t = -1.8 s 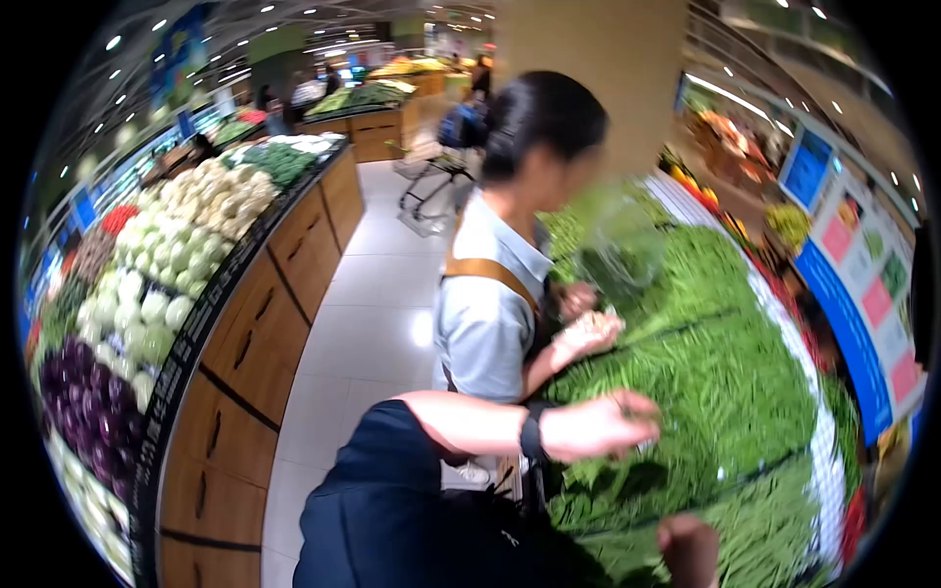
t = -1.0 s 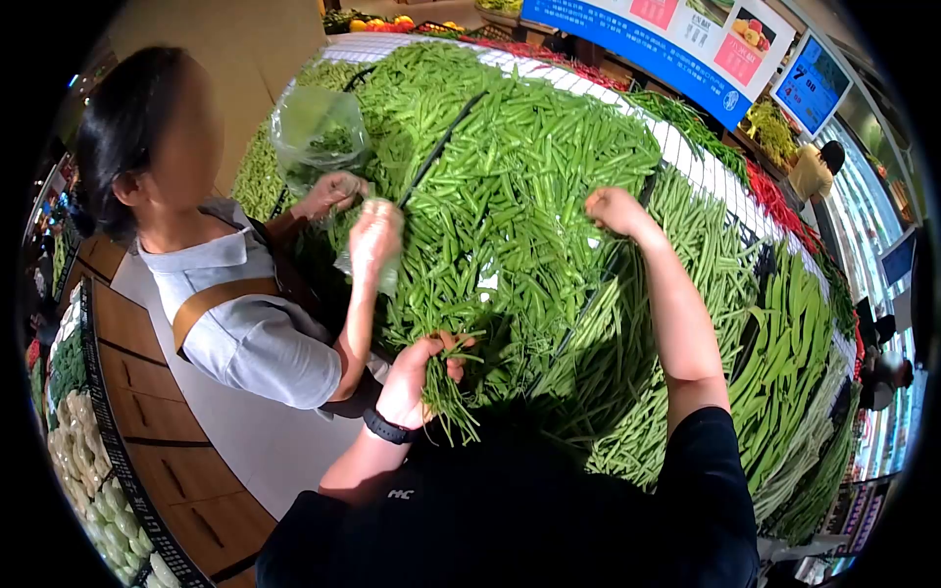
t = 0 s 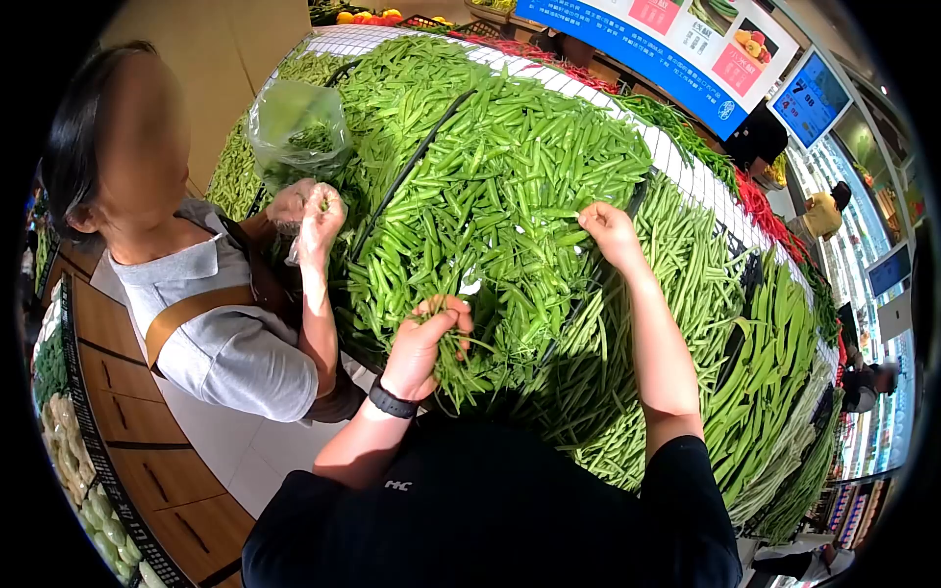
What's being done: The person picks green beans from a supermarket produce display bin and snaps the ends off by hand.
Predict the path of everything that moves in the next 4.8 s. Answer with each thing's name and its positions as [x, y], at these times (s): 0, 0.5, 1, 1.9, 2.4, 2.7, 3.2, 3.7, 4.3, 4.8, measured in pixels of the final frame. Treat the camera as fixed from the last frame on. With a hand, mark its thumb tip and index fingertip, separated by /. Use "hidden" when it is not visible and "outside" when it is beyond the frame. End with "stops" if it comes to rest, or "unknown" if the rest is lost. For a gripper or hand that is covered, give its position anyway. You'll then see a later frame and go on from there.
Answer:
bunch of thin green bean stems: [450, 360] [525, 265] [529, 330] [499, 315] [492, 356] [491, 367] [454, 325] [451, 342] [447, 317] [472, 330]
green pod with stem: [570, 238] [541, 259] [549, 323] [544, 322] [529, 344] [532, 345] hidden hidden hidden hidden
left hand: [454, 311]/[463, 310] [546, 273]/[537, 249] [537, 338]/[530, 316] [525, 314]/[518, 305] [527, 349]/[513, 361] [516, 315]/[512, 341] [445, 268]/[450, 286] [447, 303]/[455, 295] [465, 287]/[460, 291] [488, 294]/[483, 297]
right hand: [581, 215]/[582, 219] [550, 263]/[552, 271] [537, 321]/[537, 324] [539, 342]/[542, 316] [526, 359]/[534, 353] [528, 354]/[528, 347] [577, 175]/[567, 175] [537, 169]/[534, 157] [567, 177]/[562, 179] [581, 143]/[582, 139]

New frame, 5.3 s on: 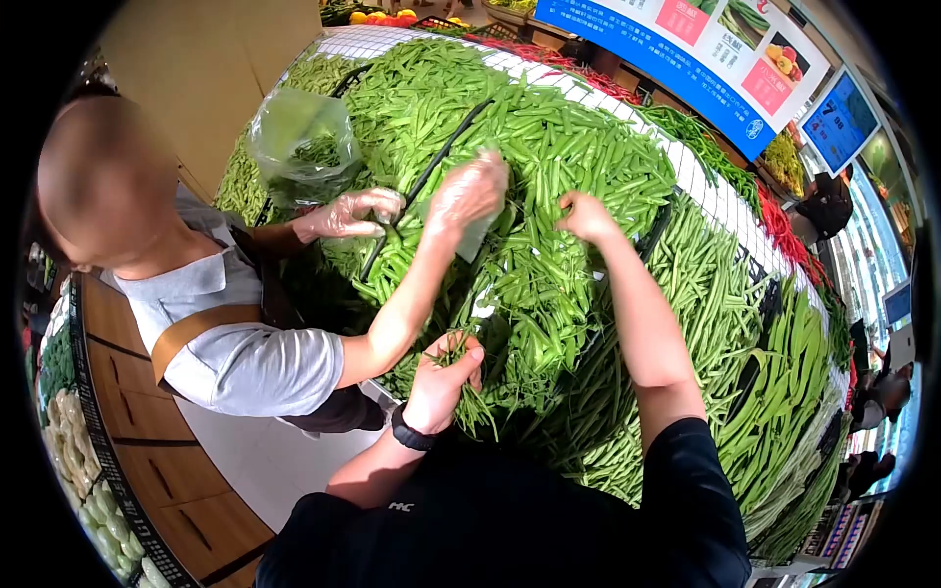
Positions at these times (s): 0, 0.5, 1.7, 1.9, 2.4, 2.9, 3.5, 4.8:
bunch of thin green bean stems: [470, 385] [475, 378] [481, 444] [476, 487] [465, 472] [443, 431] [459, 409] [472, 389]
green pod with stem: hidden hidden [515, 438] [507, 475] [506, 462] [571, 209] hidden hidden
left hand: [480, 349]/[474, 352] [489, 344]/[485, 348] [514, 449]/[496, 451] [509, 468]/[492, 468] [508, 462]/[489, 461] [456, 386]/[451, 403] [475, 374]/[486, 376] [476, 347]/[481, 347]
right hand: [560, 228]/[563, 207] [538, 185]/[545, 176] [518, 453]/[521, 444] [524, 477]/[533, 462] [503, 471]/[519, 463] [562, 215]/[564, 194] [539, 201]/[553, 205] [566, 216]/[566, 201]

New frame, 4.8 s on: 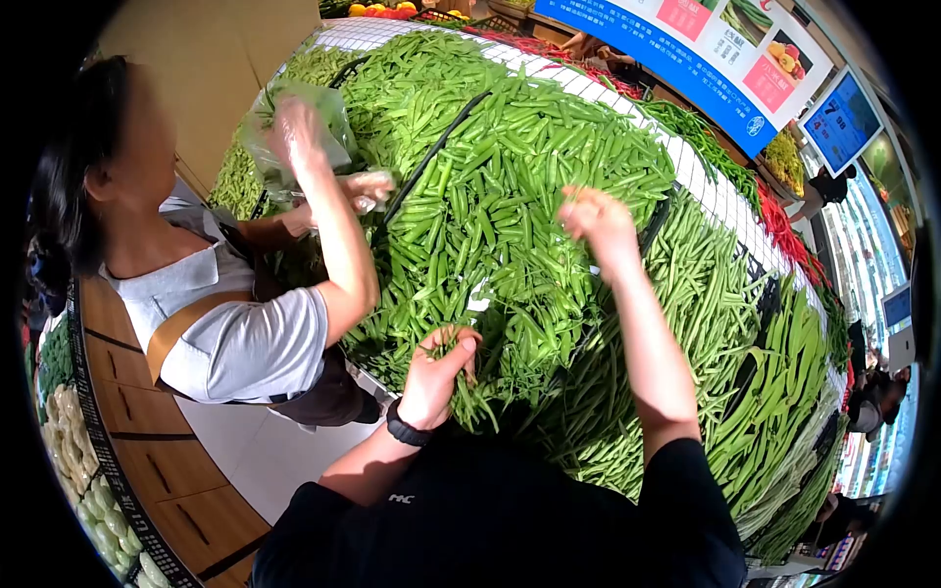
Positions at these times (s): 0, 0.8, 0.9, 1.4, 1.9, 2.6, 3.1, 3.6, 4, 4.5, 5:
bunch of thin green bean stems: [465, 382] [472, 356] [470, 359] [522, 340] [498, 341] [524, 371] [485, 384] [479, 368] [518, 378] [492, 398] [484, 444]
green pod with stem: hidden hidden [562, 257] [548, 328] [587, 355] [545, 374] [536, 397] hidden hidden hidden hidden
green pod with stem: hidden hidden hidden hidden hidden hidden hidden hidden [550, 384] [538, 402] [525, 452]
left hand: [470, 340]/[474, 340] [478, 319]/[478, 321] [483, 324]/[479, 326] [542, 346]/[536, 324] [521, 325]/[520, 328] [520, 376]/[524, 364] [504, 362]/[504, 369] [491, 347]/[507, 340] [541, 382]/[532, 368] [517, 398]/[508, 393] [519, 460]/[502, 451]
right hand: [562, 209]/[563, 195] [565, 261]/[570, 261] [571, 250]/[574, 253] [544, 342]/[545, 336] [588, 323]/[584, 315] [535, 385]/[531, 374] [532, 403]/[532, 393] [568, 340]/[576, 309] [545, 399]/[551, 367] [539, 413]/[550, 380] [524, 465]/[521, 461]

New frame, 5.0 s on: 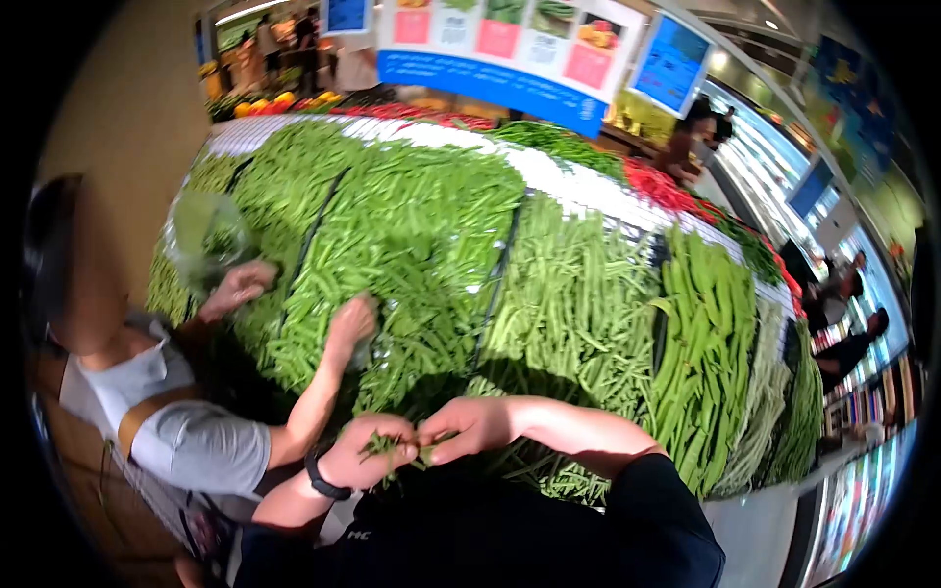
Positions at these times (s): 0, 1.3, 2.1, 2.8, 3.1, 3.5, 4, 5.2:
bunch of thin green bean stems: [385, 445] [334, 410] [355, 413] [405, 394] [374, 416] [360, 399] [392, 389] [175, 214]
plump green pod: hidden hidden [449, 321] [439, 349] hidden hidden hidden hidden
left hand: [417, 451]/[406, 451] [323, 373]/[330, 375] [357, 377]/[363, 374] [427, 369]/[419, 358] [383, 387]/[384, 393] [381, 386]/[380, 392] [406, 374]/[403, 362] [185, 199]/[164, 211]
right hand: [430, 459]/[431, 459] [433, 326]/[426, 304] [460, 326]/[454, 313] [461, 330]/[459, 322] [465, 305]/[462, 294] [450, 290]/[445, 292] [399, 362]/[386, 354] [446, 297]/[450, 294]

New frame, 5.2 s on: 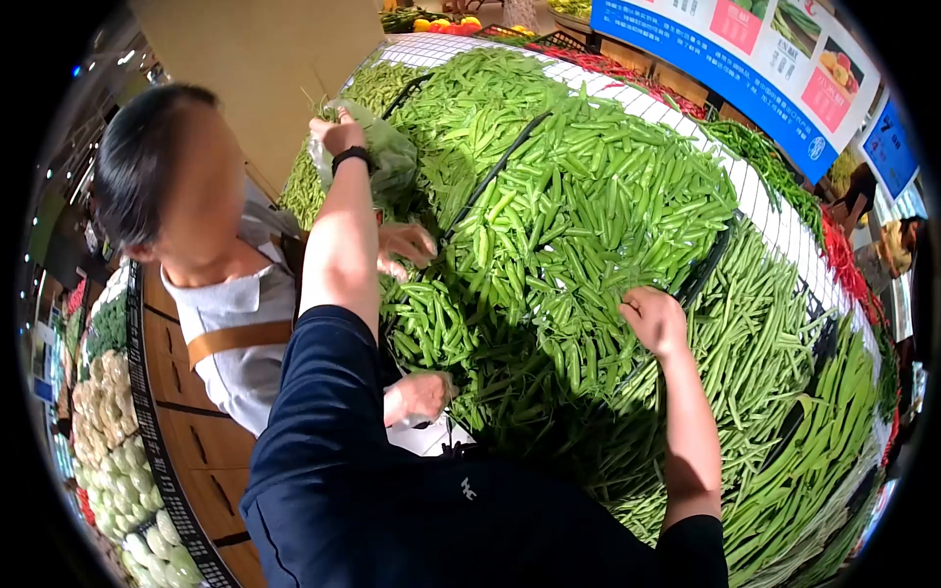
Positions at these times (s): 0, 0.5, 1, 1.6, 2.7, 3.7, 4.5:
bunch of thin green bean stems: [326, 121] [360, 155] [355, 142] hidden hidden hidden hidden
green pod with stem: hidden hidden hidden hidden hidden [549, 388] [524, 490]
left hand: [341, 107]/[313, 116] [368, 140]/[362, 140] [371, 146]/[366, 145] [365, 129]/[356, 124] [521, 196]/[525, 188] [532, 392]/[534, 385] [518, 490]/[513, 491]
right hand: [626, 308]/[631, 305] [588, 220]/[592, 218] [394, 156]/[389, 148] [431, 134]/[425, 134] outside/[571, 587] [558, 388]/[564, 363] [525, 493]/[530, 488]

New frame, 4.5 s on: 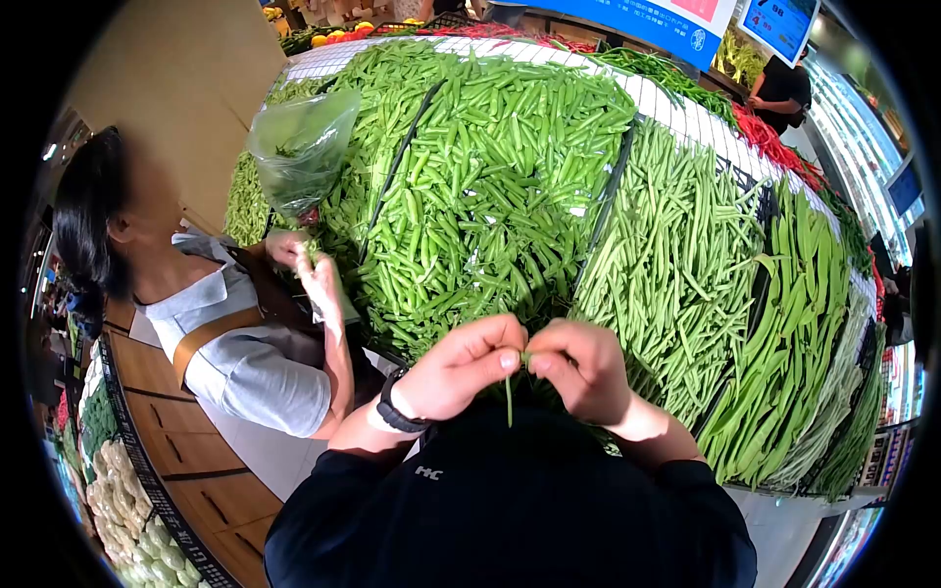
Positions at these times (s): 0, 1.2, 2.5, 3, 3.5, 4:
left hand: [519, 357]/[516, 366] [451, 327]/[458, 328] [536, 416]/[499, 428] [485, 327]/[478, 365] [435, 326]/[443, 331] [464, 311]/[473, 320]
right hand: [527, 362]/[531, 355] [534, 277]/[534, 258] [535, 425]/[536, 423] [608, 139]/[606, 134] [574, 252]/[566, 238] [575, 249]/[566, 242]

